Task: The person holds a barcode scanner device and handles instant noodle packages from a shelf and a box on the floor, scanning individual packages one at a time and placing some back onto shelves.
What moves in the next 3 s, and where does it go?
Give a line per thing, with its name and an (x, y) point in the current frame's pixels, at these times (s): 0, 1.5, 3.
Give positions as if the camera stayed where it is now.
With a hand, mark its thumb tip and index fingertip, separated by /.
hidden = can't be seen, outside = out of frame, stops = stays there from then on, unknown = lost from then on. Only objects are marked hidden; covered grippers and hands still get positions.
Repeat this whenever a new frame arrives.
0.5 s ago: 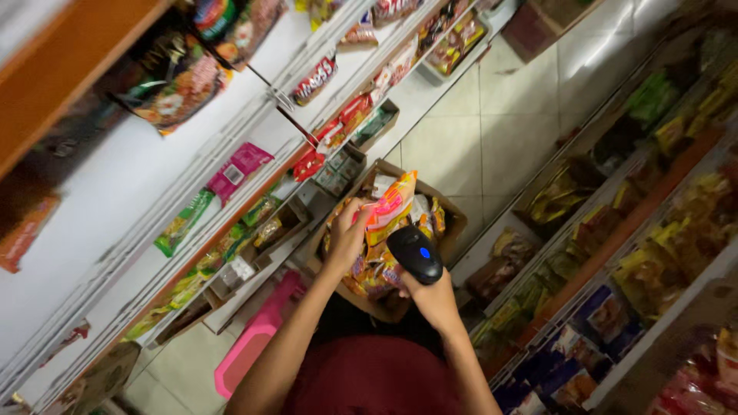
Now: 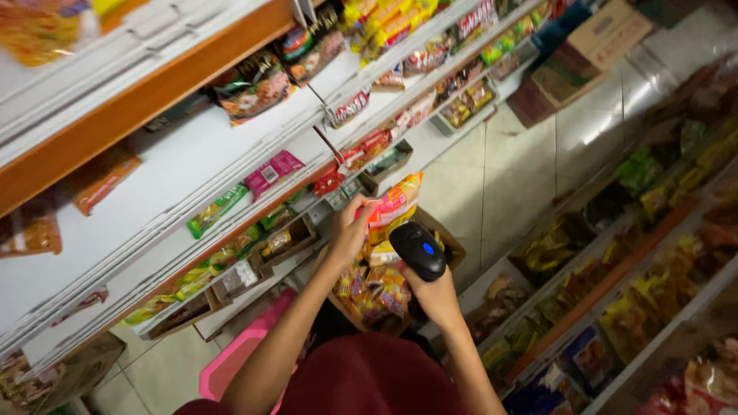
black barcode scanner: (417, 251) (421, 196) outside
yellow-orange instant noodle packet: (393, 207) (392, 138) outside
left hand: (372, 203)/(376, 205) (367, 134)/(368, 148) outside
right hand: (401, 266)/(402, 264) (399, 212)/(404, 212) (165, 13)/outside

